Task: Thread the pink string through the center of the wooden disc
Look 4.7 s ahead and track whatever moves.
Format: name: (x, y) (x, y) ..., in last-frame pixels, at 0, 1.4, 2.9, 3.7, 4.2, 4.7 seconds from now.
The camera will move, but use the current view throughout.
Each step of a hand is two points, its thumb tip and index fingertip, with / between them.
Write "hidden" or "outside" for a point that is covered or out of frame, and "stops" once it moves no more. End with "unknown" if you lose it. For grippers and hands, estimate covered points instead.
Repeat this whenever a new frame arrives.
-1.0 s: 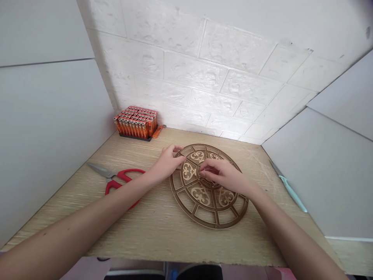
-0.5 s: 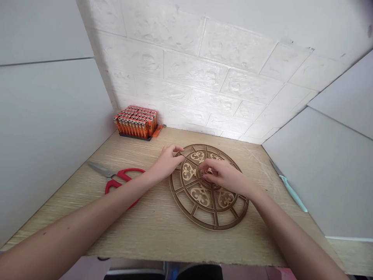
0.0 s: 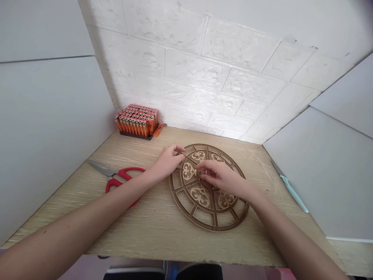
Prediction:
round wooden disc with ornate cutouts: (209, 184) (209, 184) (200, 165) (200, 165) (199, 166) (199, 169)
left hand: (187, 157)/(185, 151) (183, 155)/(184, 149) (174, 136)/(180, 122) (190, 147)/(196, 152) (189, 148)/(203, 151) (188, 147)/(202, 150)
right hand: (203, 176)/(196, 171) (204, 180)/(196, 179) (205, 169)/(200, 166) (205, 171)/(200, 170) (208, 170)/(200, 170) (209, 173)/(199, 172)

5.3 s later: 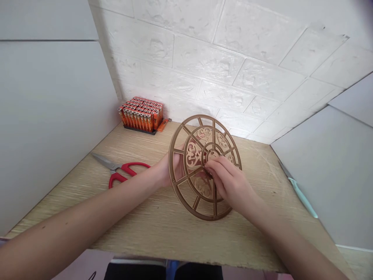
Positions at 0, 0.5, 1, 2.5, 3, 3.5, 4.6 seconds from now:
round wooden disc with ornate cutouts: (206, 166) (206, 166) (203, 164) (195, 162) (196, 163) stops
right hand: (215, 171)/(205, 169) (213, 172)/(205, 171) (210, 168)/(205, 166) (212, 172)/(211, 173) (211, 174)/(210, 175) (211, 174)/(209, 175) (214, 173)/(213, 176)

